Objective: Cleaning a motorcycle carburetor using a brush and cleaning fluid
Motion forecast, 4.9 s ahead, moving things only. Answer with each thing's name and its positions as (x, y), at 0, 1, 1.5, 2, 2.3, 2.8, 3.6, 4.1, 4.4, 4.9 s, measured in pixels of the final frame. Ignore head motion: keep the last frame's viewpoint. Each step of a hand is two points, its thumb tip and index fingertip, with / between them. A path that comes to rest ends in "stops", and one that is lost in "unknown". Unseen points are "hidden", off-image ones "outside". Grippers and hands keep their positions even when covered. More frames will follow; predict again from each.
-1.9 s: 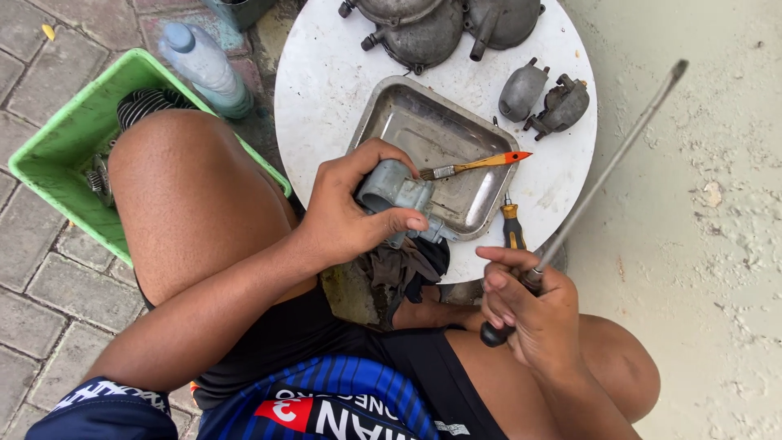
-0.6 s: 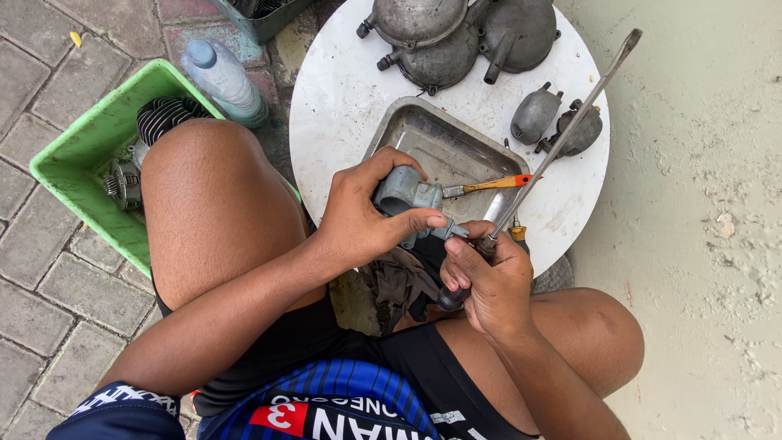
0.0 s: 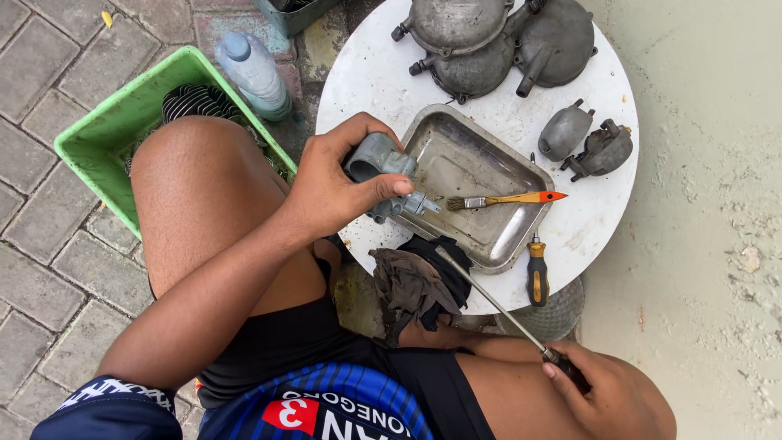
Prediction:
grey metal carburetor body: (386, 177) (411, 216) (402, 217) (400, 218) (404, 215) (404, 214) (402, 220) (410, 222) (404, 213) (406, 226)
left hand: (414, 181)/(393, 154) (429, 257)/(425, 193) (419, 261)/(417, 195) (418, 262)/(418, 193) (423, 255)/(418, 191) (422, 254)/(418, 190) (422, 264)/(419, 197) (429, 263)/(424, 199) (428, 249)/(419, 190) (423, 269)/(424, 208)
right hand: (549, 369)/(544, 351) (552, 367)/(537, 373) (548, 362)/(539, 366) (548, 360)/(536, 362) (549, 357)/(545, 369) (549, 359)/(543, 368) (544, 362)/(556, 381) (553, 358)/(548, 369) (537, 367)/(538, 353) (530, 380)/(526, 358)

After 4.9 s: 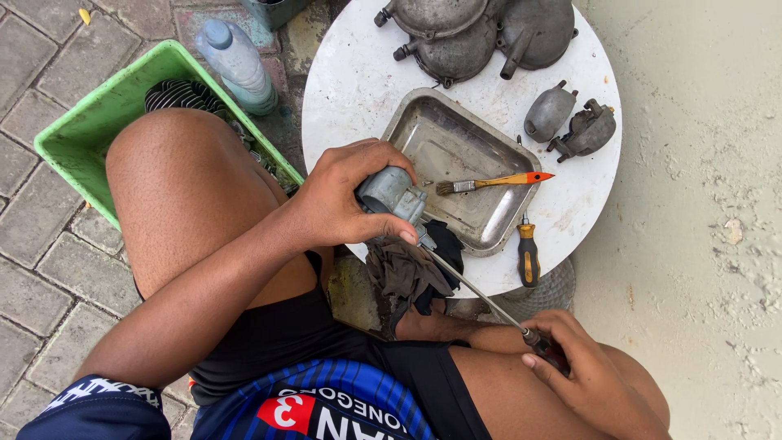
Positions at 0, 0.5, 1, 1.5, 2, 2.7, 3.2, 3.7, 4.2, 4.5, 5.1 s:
grey metal carburetor body: (396, 202) (385, 199) (381, 190) stops
left hand: (415, 243)/(413, 184) (405, 240)/(405, 176) (400, 198)/(393, 168) (401, 196)/(393, 169) (410, 196)/(395, 169) (413, 213)/(399, 171) (407, 219)/(395, 166) (406, 230)/(399, 173) (405, 228)/(399, 170) (405, 227)/(399, 171) (406, 220)/(398, 166)
right hand: (525, 356)/(520, 336) (527, 355)/(514, 341) (547, 364)/(534, 323) (551, 366)/(542, 326) (550, 364)/(538, 329) (548, 360)/(546, 342) (545, 366)/(519, 350) stops

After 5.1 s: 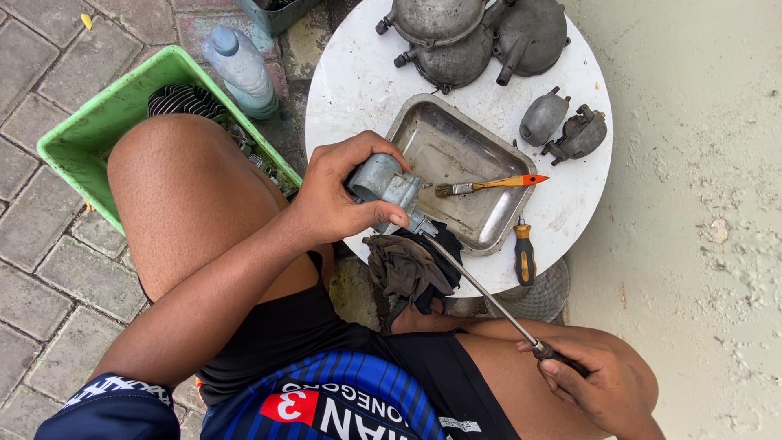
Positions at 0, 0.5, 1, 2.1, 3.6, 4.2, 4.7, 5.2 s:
long dark-handled screwdriver: (505, 312) (502, 313) (502, 309) (514, 314) (524, 302) stops
right hand: (545, 361)/(522, 345) (540, 362)/(515, 347) (539, 359)/(513, 348) (552, 364)/(568, 388) (570, 354)/(581, 335) (573, 352)/(585, 332) (579, 356)/(572, 327) (572, 354)/(579, 326)

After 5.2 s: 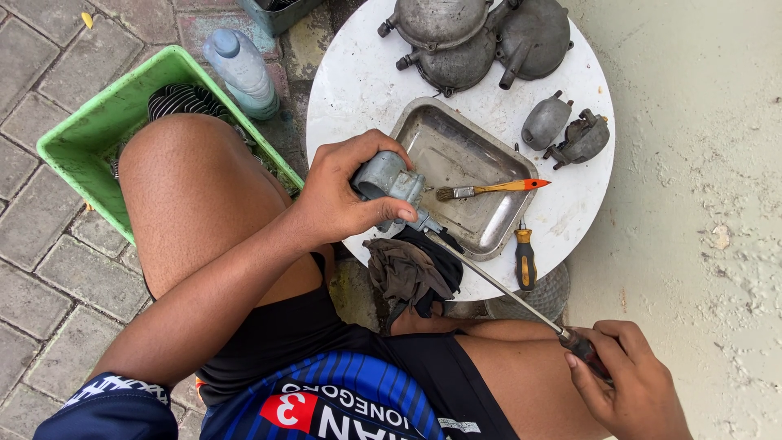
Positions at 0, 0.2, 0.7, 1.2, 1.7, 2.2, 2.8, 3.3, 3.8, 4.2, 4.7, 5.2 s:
left hand: (419, 214)/(406, 170) (418, 214)/(405, 170) (417, 211)/(406, 166) (421, 208)/(409, 171) (427, 207)/(412, 175) (424, 203)/(409, 173) (424, 202)/(411, 174) (426, 201)/(411, 173) (434, 194)/(407, 165) (431, 206)/(410, 169) stops
right hand: (573, 360)/(580, 331) (570, 352)/(590, 334) (575, 355)/(596, 337) (581, 340)/(589, 328) (583, 344)/(589, 333) (582, 341)/(588, 331) (579, 336)/(585, 327) (579, 337)/(589, 329) (583, 336)/(591, 326) (584, 334)/(591, 325) (567, 351)/(574, 330) (572, 348)/(573, 326)

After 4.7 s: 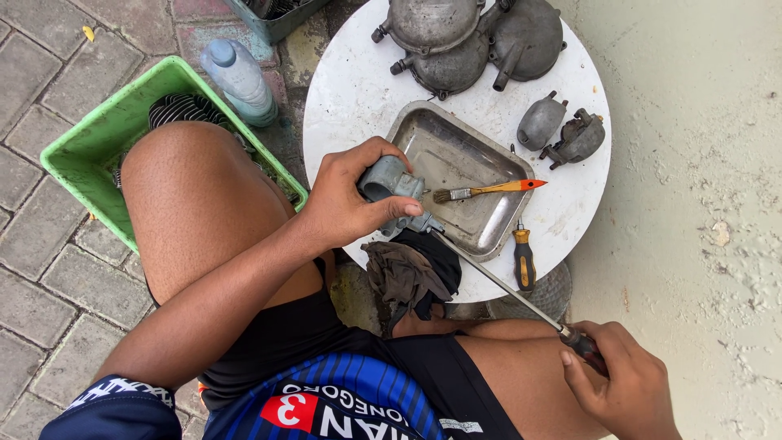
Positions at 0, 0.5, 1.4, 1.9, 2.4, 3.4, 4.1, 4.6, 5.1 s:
grey metal carburetor body: (395, 193) (394, 194) (395, 192) (393, 191) (393, 189) (394, 183) (407, 184) (417, 187) (430, 195)
long dark-handled screwdriver: (523, 301) (522, 301) (521, 298) (527, 303) (528, 298) (533, 280) (548, 228) (536, 214) (550, 209)
left hand: (424, 207)/(403, 172) (423, 209)/(406, 175) (422, 209)/(405, 174) (422, 207)/(404, 172) (422, 204)/(404, 171) (415, 180)/(398, 164) (421, 170)/(414, 159) (433, 174)/(426, 162) (450, 191)/(436, 170)
right hand: (568, 351)/(574, 330) (573, 349)/(574, 326) (573, 344)/(575, 327) (581, 355)/(590, 332) (579, 350)/(586, 321) (571, 349)/(582, 326) (522, 252)/(538, 259) (500, 243)/(526, 243) (461, 223)/(462, 221)

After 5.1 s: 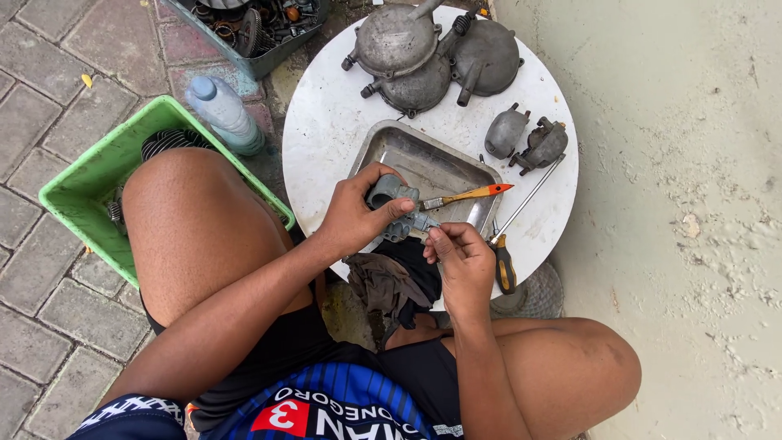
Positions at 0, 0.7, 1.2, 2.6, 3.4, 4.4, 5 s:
left hand: (415, 199)/(403, 182) (411, 195)/(397, 176) (411, 200)/(396, 180) (414, 207)/(399, 185) (411, 202)/(397, 182) (399, 188)/(391, 180) (411, 212)/(399, 190)
right hand: (434, 231)/(435, 229) (431, 224)/(425, 229) (425, 229)/(427, 229) (431, 233)/(427, 237) (427, 232)/(426, 234) (445, 216)/(446, 210) (426, 234)/(428, 226)

